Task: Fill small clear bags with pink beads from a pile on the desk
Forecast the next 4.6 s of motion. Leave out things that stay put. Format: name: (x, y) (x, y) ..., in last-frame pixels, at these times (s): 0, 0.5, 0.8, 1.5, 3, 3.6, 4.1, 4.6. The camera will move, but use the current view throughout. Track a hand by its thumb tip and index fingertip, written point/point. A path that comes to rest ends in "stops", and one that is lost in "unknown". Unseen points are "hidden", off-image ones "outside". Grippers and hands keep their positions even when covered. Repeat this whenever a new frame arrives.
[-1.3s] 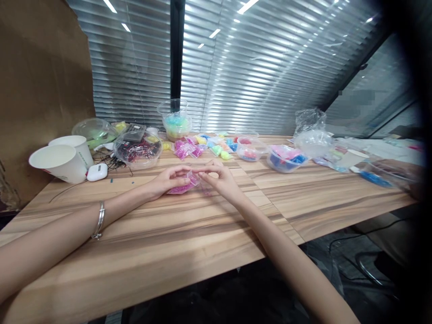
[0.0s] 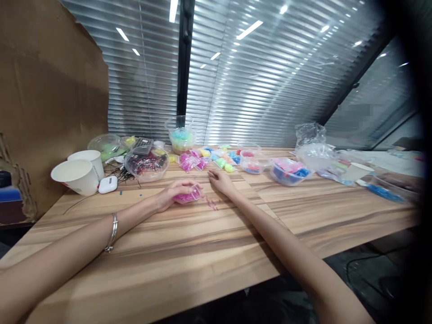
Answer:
left hand: (194, 190)/(202, 188) (194, 189)/(202, 188) (194, 189)/(202, 187) (190, 181)/(197, 178) (195, 187)/(196, 174) (193, 182)/(194, 173) stops
right hand: (212, 177)/(207, 172) (198, 174)/(190, 171) (194, 177)/(186, 176) (202, 190)/(198, 194) (203, 178)/(198, 177) (216, 214)/(201, 193) (210, 201)/(202, 201) (210, 197)/(203, 200)

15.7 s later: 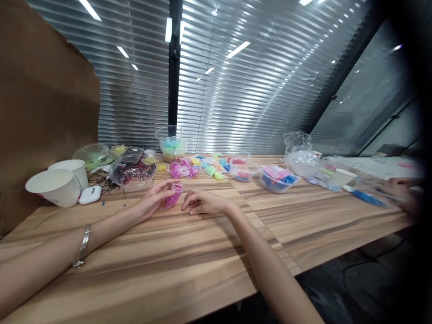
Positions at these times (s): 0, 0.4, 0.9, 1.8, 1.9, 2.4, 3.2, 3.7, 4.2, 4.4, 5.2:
small clear bag of pink beads: (173, 196) (174, 198) (174, 198) (174, 199) (174, 200) (173, 200) (172, 201) (173, 200) (173, 201) (172, 198) (163, 194)
left hand: (176, 191)/(179, 181) (178, 197)/(181, 184) (179, 196)/(182, 185) (179, 198)/(184, 185) (179, 198)/(183, 185) (179, 199)/(183, 187) (179, 200)/(183, 189) (178, 200)/(182, 188) (178, 199)/(182, 187) (174, 190)/(178, 182) (164, 180)/(169, 180)
right hand: (190, 212)/(182, 211) (181, 202)/(175, 201) unknown

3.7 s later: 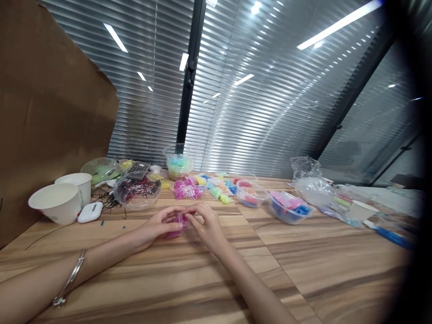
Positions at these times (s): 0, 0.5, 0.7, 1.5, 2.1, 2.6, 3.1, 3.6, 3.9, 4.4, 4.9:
small clear bag of pink beads: (178, 225) (177, 226) (176, 222) (166, 216) (166, 214) (166, 213) (172, 217) (173, 221) (173, 221) (175, 223) (179, 229)
small clear plastic bead bag: hidden hidden hidden hidden (185, 189) (193, 197) (201, 223) (200, 225) (199, 225) (202, 214) (191, 191)
left hand: (183, 225)/(187, 211) (183, 225)/(187, 210) (180, 213)/(184, 204) (169, 200)/(174, 200) (168, 198)/(173, 200) (169, 198)/(173, 200) (175, 203)/(179, 204) (177, 205)/(182, 207) (178, 205)/(183, 206) (182, 207)/(186, 210) (183, 213)/(188, 213)
right hand: (188, 215)/(184, 214) (189, 214)/(184, 215) (200, 207)/(189, 203) (186, 231)/(176, 221) (185, 201)/(179, 185) (192, 206)/(191, 191) (203, 215)/(202, 202) (205, 217)/(203, 203) (204, 221)/(204, 203) (205, 213)/(210, 193) (191, 185)/(202, 170)

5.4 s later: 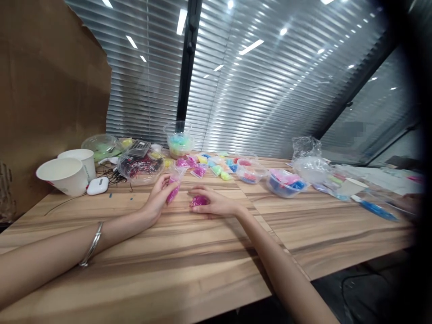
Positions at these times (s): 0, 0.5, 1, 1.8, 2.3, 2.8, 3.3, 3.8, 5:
left hand: (179, 182)/(176, 175) (187, 191)/(183, 178) (186, 193)/(184, 179) (188, 194)/(185, 179) (187, 194)/(185, 180) (188, 194)/(186, 180) stops
right hand: (195, 210)/(189, 193) (191, 208)/(188, 205) (187, 207)/(185, 207) (188, 208)/(186, 211) (186, 208)/(183, 211) (187, 208)/(182, 209) (187, 208)/(182, 209) (182, 214)/(176, 215) (136, 268)/(127, 269)

